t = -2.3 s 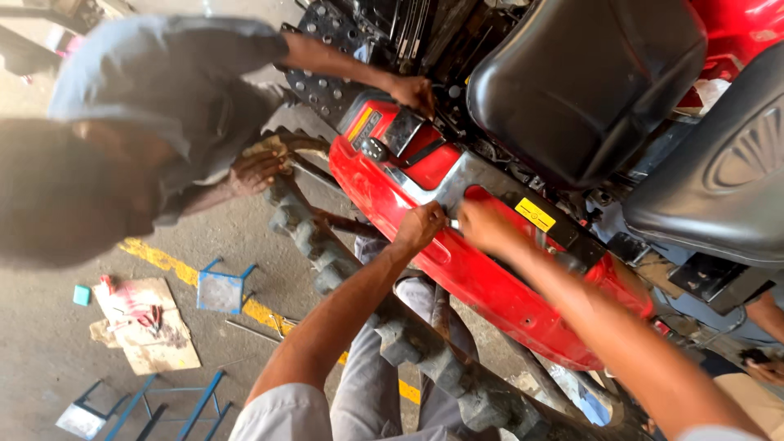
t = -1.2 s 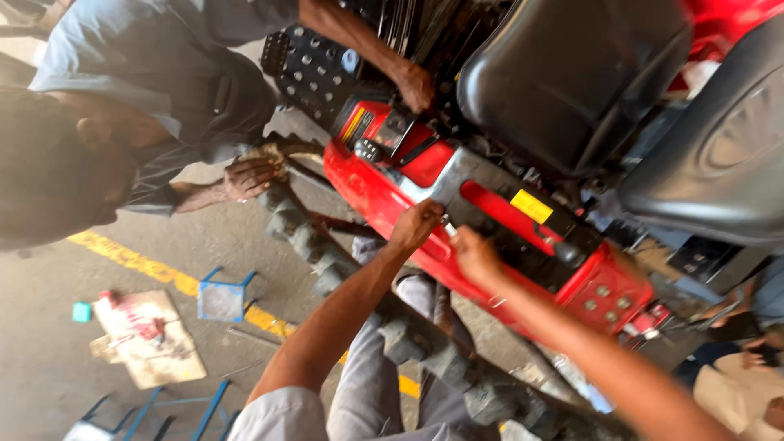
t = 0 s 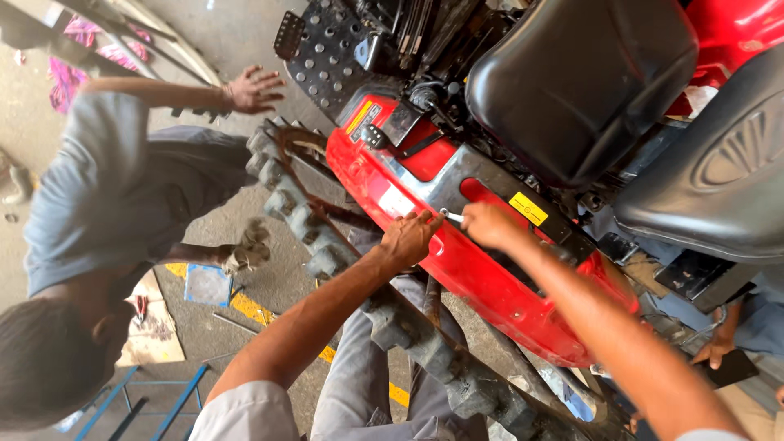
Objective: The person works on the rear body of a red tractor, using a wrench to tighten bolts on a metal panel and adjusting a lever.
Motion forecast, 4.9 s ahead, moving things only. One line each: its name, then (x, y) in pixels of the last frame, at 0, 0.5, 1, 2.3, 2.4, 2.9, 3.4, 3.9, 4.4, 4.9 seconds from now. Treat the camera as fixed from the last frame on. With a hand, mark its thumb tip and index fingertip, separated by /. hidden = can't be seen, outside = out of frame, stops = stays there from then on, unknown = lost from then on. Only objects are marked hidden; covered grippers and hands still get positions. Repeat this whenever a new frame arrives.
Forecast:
silver ring wrench: (490, 229) (487, 217) (486, 195) (476, 220) (488, 196) (463, 165) (489, 206) (502, 173) (501, 172) (482, 196)
left hand: (421, 240)/(441, 213) (425, 233)/(443, 216) (422, 236)/(443, 216) (409, 225)/(422, 198) (408, 226)/(422, 199) (409, 221)/(420, 195) (425, 191)/(433, 171) (458, 129)/(453, 141) (461, 129)/(455, 149) (457, 132)/(451, 157)
right hand: (467, 219)/(466, 224) (465, 217)/(462, 215) (462, 204)/(459, 204) (455, 209)/(457, 207) (460, 202)/(462, 202) (453, 185)/(447, 189) (463, 195)/(472, 193) (483, 152)/(489, 154) (481, 156)/(487, 156) (449, 196)/(451, 199)

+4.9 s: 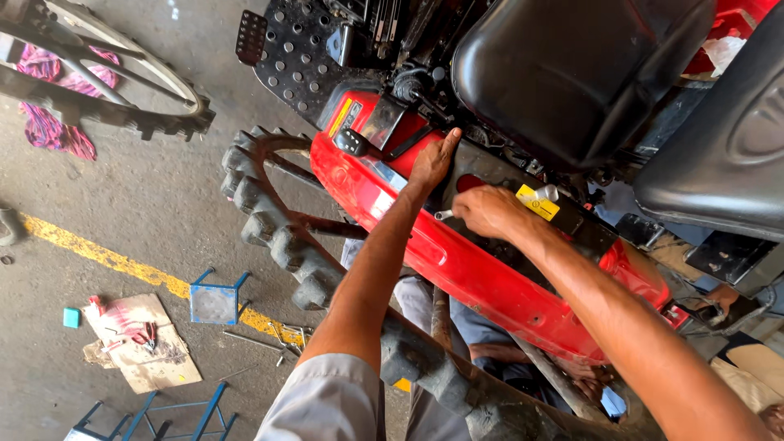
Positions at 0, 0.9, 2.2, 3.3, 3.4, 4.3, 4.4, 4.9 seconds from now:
silver ring wrench: (492, 205) (491, 223) (496, 190) (470, 242) (481, 230) (485, 226) (489, 220) (499, 190)
left hand: (455, 130)/(450, 156) (449, 132)/(450, 150) (452, 124)/(452, 129) (448, 122)/(447, 130) (445, 125)/(443, 136) (444, 128)/(441, 150) (446, 126)/(443, 145) (455, 121)/(450, 144)

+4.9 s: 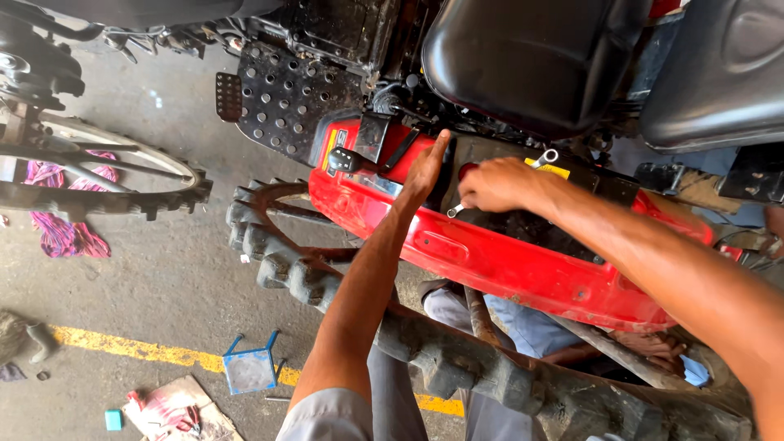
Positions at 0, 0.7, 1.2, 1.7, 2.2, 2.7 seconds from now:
silver ring wrench: (501, 184) (503, 199) (507, 199) (619, 365) (607, 373) (611, 361)
left hand: (441, 132)/(442, 156) (434, 132)/(438, 142) (431, 134)/(434, 136) (493, 333)/(481, 327) (486, 328)/(466, 316) (491, 318)/(460, 305)
right hand: (466, 203)/(468, 203) (461, 204)/(475, 196) (461, 197)/(474, 193) (589, 350)/(585, 343) (579, 364)/(572, 356) (583, 349)/(589, 346)

